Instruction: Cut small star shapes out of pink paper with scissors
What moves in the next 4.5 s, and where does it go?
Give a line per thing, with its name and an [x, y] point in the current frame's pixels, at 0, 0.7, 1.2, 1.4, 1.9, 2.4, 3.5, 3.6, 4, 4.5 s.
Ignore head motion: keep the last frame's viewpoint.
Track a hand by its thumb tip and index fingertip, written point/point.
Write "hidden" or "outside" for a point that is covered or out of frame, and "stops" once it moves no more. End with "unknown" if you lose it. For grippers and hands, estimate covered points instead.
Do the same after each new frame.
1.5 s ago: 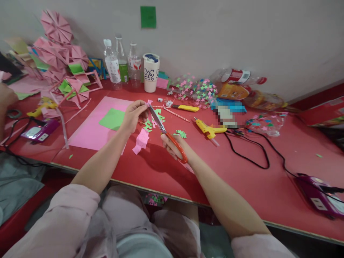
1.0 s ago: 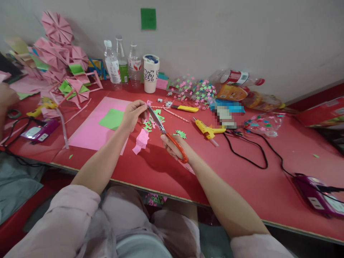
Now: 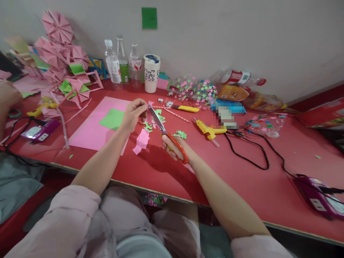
orange-handled scissors: [167, 134] [166, 134] [167, 134] [167, 133] [167, 133] [165, 134] [165, 134] [165, 134] [176, 128] [201, 118]
pink paper strip with star cutout: [150, 115] [152, 116] [152, 116] [152, 117] [153, 118] [153, 117] [153, 118] [154, 118] [158, 118] [183, 116]
left hand: [147, 106]/[146, 108] [149, 106]/[148, 108] [148, 106]/[147, 109] [147, 107]/[146, 109] [147, 107]/[146, 108] [150, 108]/[149, 110] [149, 108]/[149, 111] [150, 108]/[149, 111] [154, 110]/[152, 113] [166, 125]/[164, 127]
right hand: [160, 135]/[166, 147] [160, 134]/[163, 147] [160, 134]/[165, 148] [160, 135]/[166, 147] [160, 133]/[168, 147] [158, 134]/[164, 148] [156, 134]/[164, 147] [157, 134]/[164, 147] [164, 130]/[171, 138] [183, 125]/[186, 129]

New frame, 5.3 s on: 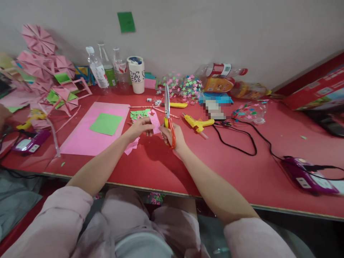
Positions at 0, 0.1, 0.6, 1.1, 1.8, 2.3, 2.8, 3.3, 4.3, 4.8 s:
orange-handled scissors: [169, 120] [166, 121] [161, 126] [157, 130] stops
pink paper strip with star cutout: [155, 123] [154, 124] [132, 102] [132, 99] [131, 98] [132, 98] [131, 99] [129, 98] [131, 104] [130, 103]
left hand: [155, 126]/[153, 127] [158, 128]/[153, 130] [139, 104]/[137, 109] [138, 105]/[137, 109] [138, 103]/[138, 110] [138, 104]/[137, 110] [138, 104]/[137, 110] [134, 104]/[131, 110] [138, 104]/[139, 112] [137, 105]/[138, 111]
right hand: [158, 127]/[164, 130] [157, 128]/[161, 132] [152, 128]/[161, 137] [148, 133]/[158, 140] [149, 130]/[157, 140] [148, 130]/[158, 140] [148, 131]/[158, 140] [149, 131]/[157, 141] stops

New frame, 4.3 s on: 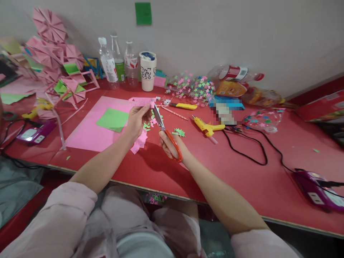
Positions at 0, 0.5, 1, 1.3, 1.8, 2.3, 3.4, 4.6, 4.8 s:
pink paper strip with star cutout: [142, 102] [141, 100] [142, 96] [143, 93] [148, 92] [149, 92] [149, 93] [147, 91] [146, 92]
left hand: [150, 103]/[149, 111] [149, 103]/[149, 109] [145, 100]/[141, 108] [145, 101]/[143, 103] [146, 103]/[145, 106] [146, 104]/[145, 107] stops

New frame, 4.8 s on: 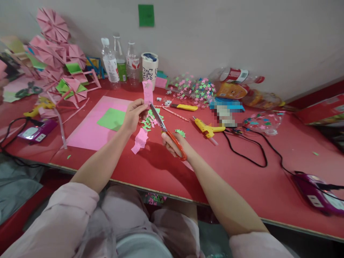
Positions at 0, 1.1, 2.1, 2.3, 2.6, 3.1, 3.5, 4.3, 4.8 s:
pink paper strip with star cutout: [148, 92] [149, 94] [155, 96] [155, 97] [155, 101] [158, 103] stops

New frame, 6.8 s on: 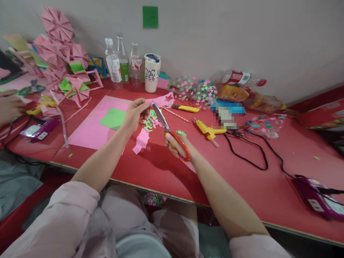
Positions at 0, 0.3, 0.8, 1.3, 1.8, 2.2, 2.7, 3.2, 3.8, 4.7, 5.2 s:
pink paper strip with star cutout: [162, 100] [162, 97] [162, 97] [162, 96] [162, 102] [160, 119] stops

